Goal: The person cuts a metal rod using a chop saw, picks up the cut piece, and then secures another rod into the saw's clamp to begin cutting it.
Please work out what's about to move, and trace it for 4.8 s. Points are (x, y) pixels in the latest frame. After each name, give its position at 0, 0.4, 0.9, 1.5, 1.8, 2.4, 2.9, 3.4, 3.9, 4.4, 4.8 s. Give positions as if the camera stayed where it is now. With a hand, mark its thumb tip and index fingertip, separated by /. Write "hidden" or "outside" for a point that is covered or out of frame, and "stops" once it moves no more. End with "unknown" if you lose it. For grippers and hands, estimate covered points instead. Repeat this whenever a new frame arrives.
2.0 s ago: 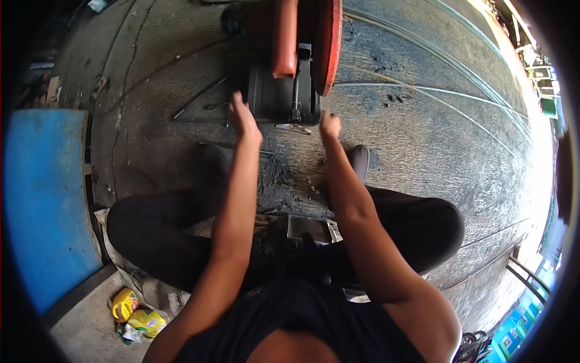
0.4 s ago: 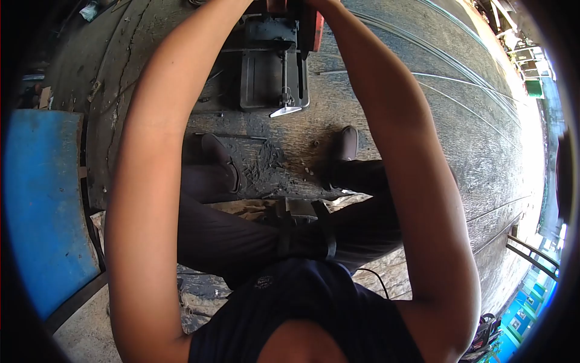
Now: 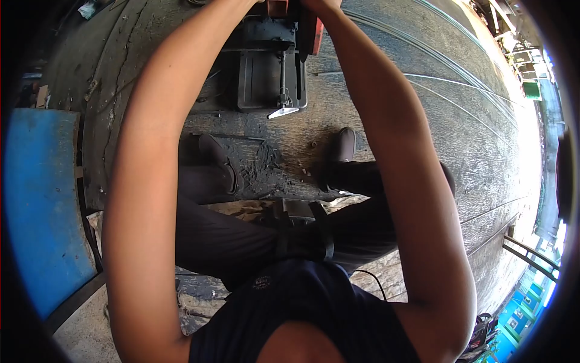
red chop saw: hidden (292, 16) (290, 23) (290, 28) (291, 28) (290, 24) (292, 27) stops

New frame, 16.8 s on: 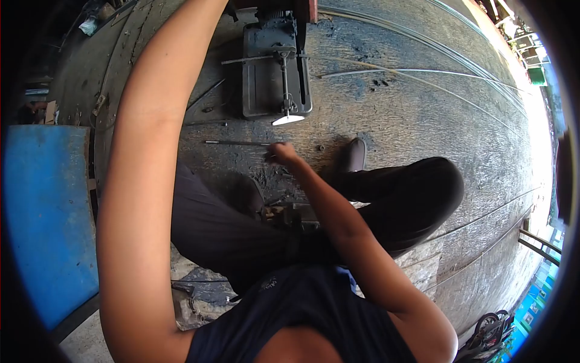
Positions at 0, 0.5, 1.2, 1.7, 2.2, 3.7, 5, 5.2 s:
short metal rod: (261, 58) (261, 58) (261, 58) (261, 58) (261, 58) (275, 58) (257, 94) (278, 78)

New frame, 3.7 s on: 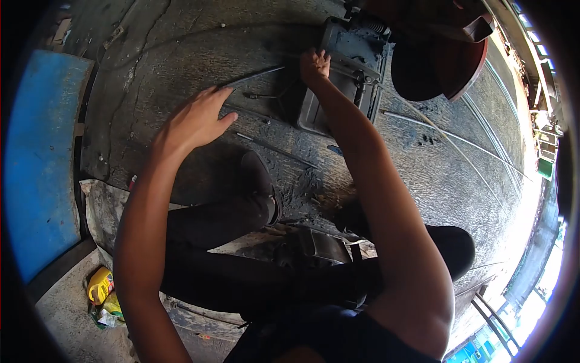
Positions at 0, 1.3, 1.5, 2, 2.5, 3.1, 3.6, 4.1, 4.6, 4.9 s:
red chop saw: (426, 45) (426, 45) (426, 45) (447, 35) (437, 44) (438, 54) (437, 64) stops
short metal rod: (343, 65) (334, 118) (375, 123) (409, 159) (388, 152) (383, 134) stops
left hand: (231, 114)/(225, 88) (261, 11)/outside outside (481, 3)/outside (479, 7)/(471, 15) (482, 23)/(470, 28) (486, 30)/(480, 37) (480, 25)/(472, 34) stops
right hand: (307, 61)/(307, 57) (358, 155)/(348, 160) (410, 197)/(407, 183) (441, 189)/(427, 191) (423, 165)/(411, 171) (417, 145)/(403, 151) (415, 147)/(403, 151) stops

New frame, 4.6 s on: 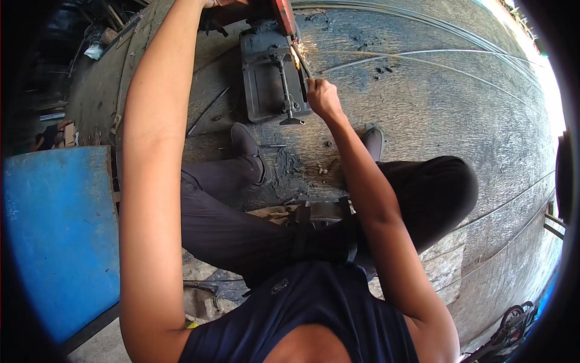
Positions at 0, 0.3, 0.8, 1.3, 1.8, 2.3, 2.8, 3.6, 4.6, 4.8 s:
short metal rod: (314, 86) (314, 86) (314, 87) (316, 87) (324, 94) (317, 89) stops

